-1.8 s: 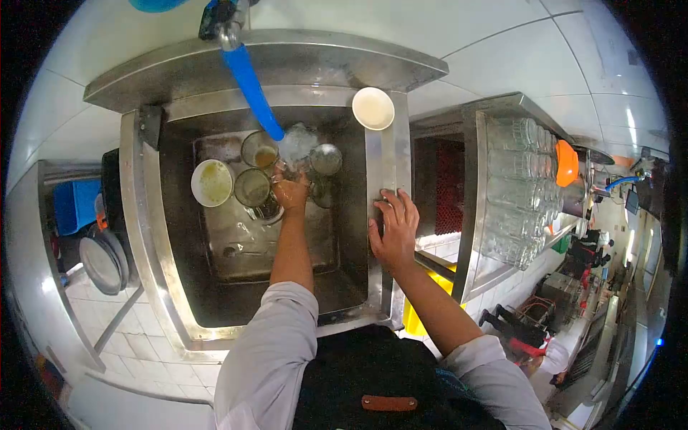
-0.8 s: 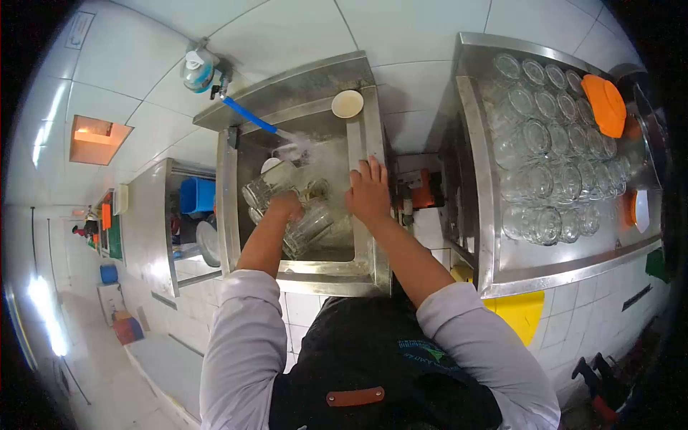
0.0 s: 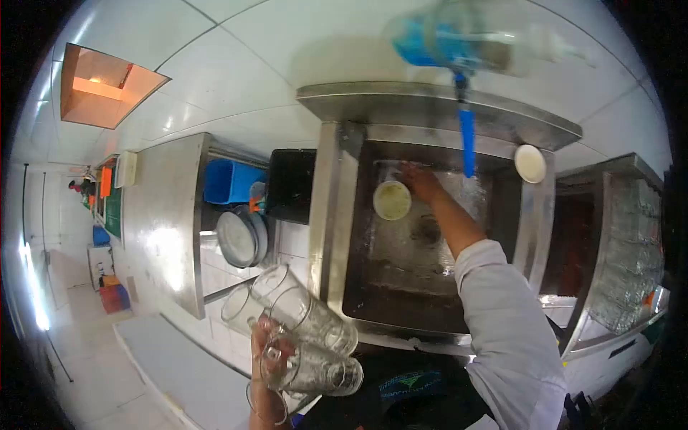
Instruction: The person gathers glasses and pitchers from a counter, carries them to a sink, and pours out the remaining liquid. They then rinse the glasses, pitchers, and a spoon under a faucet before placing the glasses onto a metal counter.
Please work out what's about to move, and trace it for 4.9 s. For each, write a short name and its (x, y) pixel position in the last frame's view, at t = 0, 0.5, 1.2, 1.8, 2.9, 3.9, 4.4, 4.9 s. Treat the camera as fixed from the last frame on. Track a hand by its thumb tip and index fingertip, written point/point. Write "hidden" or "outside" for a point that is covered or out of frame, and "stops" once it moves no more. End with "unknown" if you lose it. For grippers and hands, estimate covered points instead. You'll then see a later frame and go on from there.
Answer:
bunch of clear glass mugs: (292, 335) (283, 316) (357, 316) (407, 355) (389, 346) (391, 333) (384, 335) (351, 313)
grey dish sponge: (396, 171) (394, 198) (391, 209) (379, 319) (434, 372) (414, 374) (386, 377) (409, 232)
left hand: (274, 331)/(270, 320) (267, 304)/(270, 293) (360, 327)/(356, 299) (409, 382)/(427, 362) (387, 369)/(398, 349) (397, 353)/(400, 335) (390, 355)/(392, 338) (353, 330)/(353, 308)
right hand: (408, 182)/(398, 173) (404, 213)/(402, 203) (398, 209)/(394, 199) (374, 323)/(379, 317) (419, 379)/(438, 361) (419, 396)/(422, 391) (389, 403)/(394, 398) (411, 235)/(411, 226)

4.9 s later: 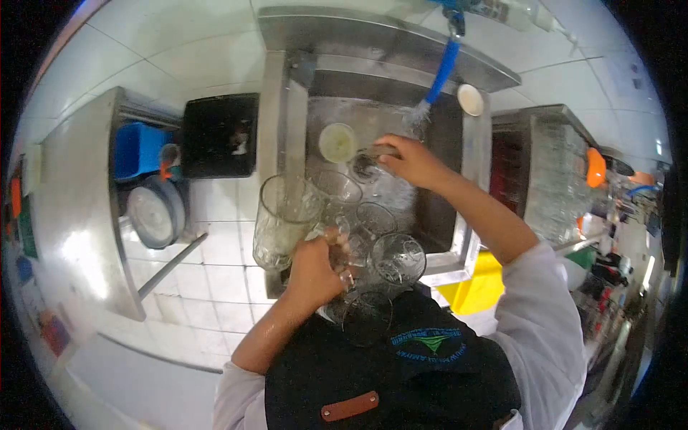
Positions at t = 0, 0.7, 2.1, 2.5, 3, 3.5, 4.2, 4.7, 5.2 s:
bunch of clear glass mugs: (342, 245) (320, 257) (359, 264) (378, 256) (325, 255) (292, 269) (403, 180) (400, 185) (368, 184)
blue faucet hose: (443, 72) (443, 72) (443, 72) (443, 72) (443, 72) (443, 71) (489, 92) (482, 88) (508, 96)
grey dish sponge: (381, 153) (384, 235) (426, 291) (403, 190) (375, 188) hidden hidden hidden hidden
left hand: (349, 264)/(341, 240) (333, 271)/(320, 253) (382, 270)/(376, 258) (388, 277)/(387, 261) (336, 272)/(326, 257) (309, 278)/(297, 264) (418, 196)/(415, 181) (408, 204)/(406, 189) (368, 187)/(360, 180)
right hand: (384, 155)/(380, 148) (410, 243)/(394, 222) (429, 280)/(417, 278) (399, 190)/(405, 201) (393, 166)/(378, 174) (418, 85)/(415, 84) (434, 74)/(427, 76) (427, 75)/(425, 77) (436, 82)/(431, 79)

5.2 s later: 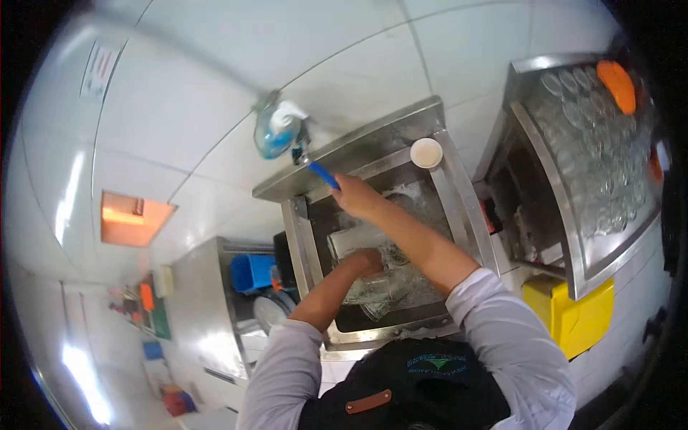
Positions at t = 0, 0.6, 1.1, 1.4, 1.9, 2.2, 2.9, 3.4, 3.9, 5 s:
bunch of clear glass mugs: (374, 269) (368, 264) (371, 270) (374, 276) (376, 271) (375, 260) (379, 256) (377, 260) (391, 266) (380, 270)
blue faucet hose: (331, 181) (330, 189) (334, 188) (335, 187) (338, 189) (340, 190) stops
left hand: (372, 271)/(367, 268) (366, 266)/(364, 255) (378, 267)/(385, 253) (388, 257)/(393, 248) (369, 259)/(373, 256) (370, 250)/(375, 244) (377, 237)/(382, 234) (378, 248)/(378, 246) (403, 273)/(401, 268) (392, 277)/(385, 275)
right hand: (332, 190)/(337, 186) (323, 199)/(330, 196) (327, 200)/(334, 197) (333, 195)/(335, 191) (335, 200)/(338, 197) (337, 200)/(341, 200) (337, 199)/(340, 196) (334, 199)/(341, 201) (336, 198)/(345, 198) (343, 199)/(351, 197)

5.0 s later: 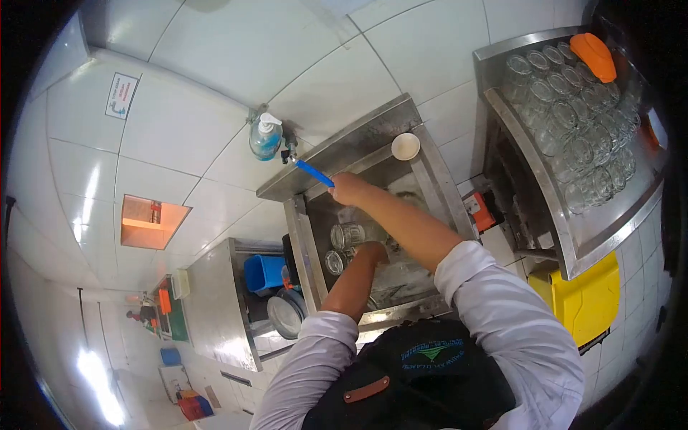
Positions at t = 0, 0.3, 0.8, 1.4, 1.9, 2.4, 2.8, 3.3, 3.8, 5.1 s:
bunch of clear glass mugs: (371, 258) (360, 250) (368, 247) (365, 252) (354, 257) (344, 279) (328, 265) (306, 270) (289, 299) (305, 308)
left hand: (382, 263)/(377, 262) (365, 253)/(361, 250) (376, 233)/(375, 230) (360, 241)/(365, 240) (368, 260)/(363, 254) (345, 289)/(340, 285) (333, 272)/(335, 258) (309, 280)/(298, 279) (285, 326)/(273, 316) (306, 318)/(300, 306)
right hand: (328, 191)/(336, 190) (326, 194)/(337, 193) (322, 197)/(339, 203) (328, 198)/(338, 197) (322, 200)/(332, 200) (349, 207)/(349, 214) (379, 253)/(377, 260) (363, 251)/(351, 258) (328, 269)/(326, 271) (303, 202)/(295, 166)

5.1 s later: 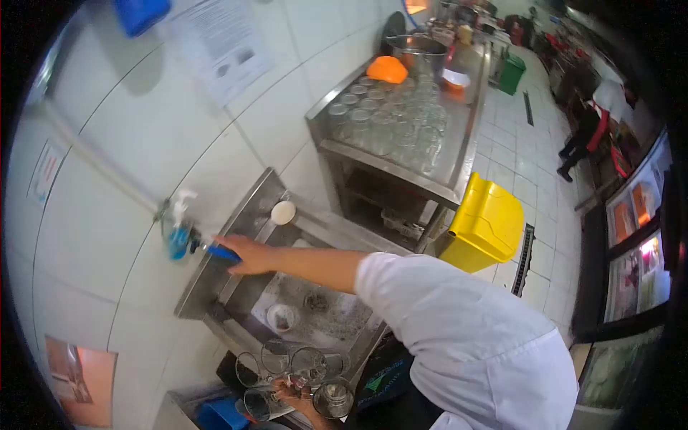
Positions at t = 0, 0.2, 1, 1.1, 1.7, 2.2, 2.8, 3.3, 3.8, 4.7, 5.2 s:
bunch of clear glass mugs: (292, 378) (317, 329) (474, 85) (475, 83) (454, 94) (462, 86) (465, 83) (460, 83) (456, 81) (445, 90) (452, 88)
left hand: (302, 384)/(286, 382) (324, 337)/(309, 334) (478, 99)/(479, 96) (472, 101)/(472, 99) (447, 109)/(445, 109) (464, 105)/(465, 101) (468, 101)/(467, 92) (452, 106)/(452, 99) (455, 106)/(441, 85) (451, 112)/(435, 96) (452, 111)/(437, 96)
right hand: (233, 270)/(215, 237) (357, 245)/(343, 231) (482, 106)/(489, 97) (476, 106)/(484, 98) (460, 113)/(468, 103) (477, 88)/(483, 76) (469, 89)/(471, 74) (469, 91)/(470, 75) (443, 91)/(442, 81) (449, 85)/(443, 73) (453, 89)/(440, 81)

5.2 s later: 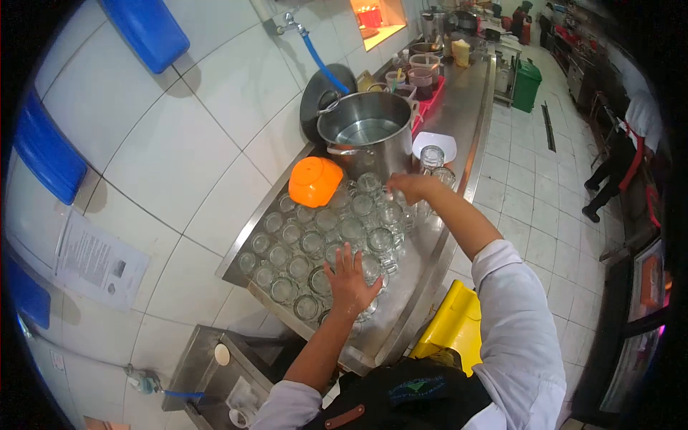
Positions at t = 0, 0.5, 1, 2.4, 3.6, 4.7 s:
left hand: (379, 279)/(357, 253) (381, 281)/(358, 255) outside unknown
right hand: (410, 202)/(389, 192) (408, 202)/(387, 186) (423, 303)/(419, 289) (282, 423)/(279, 413) outside outside

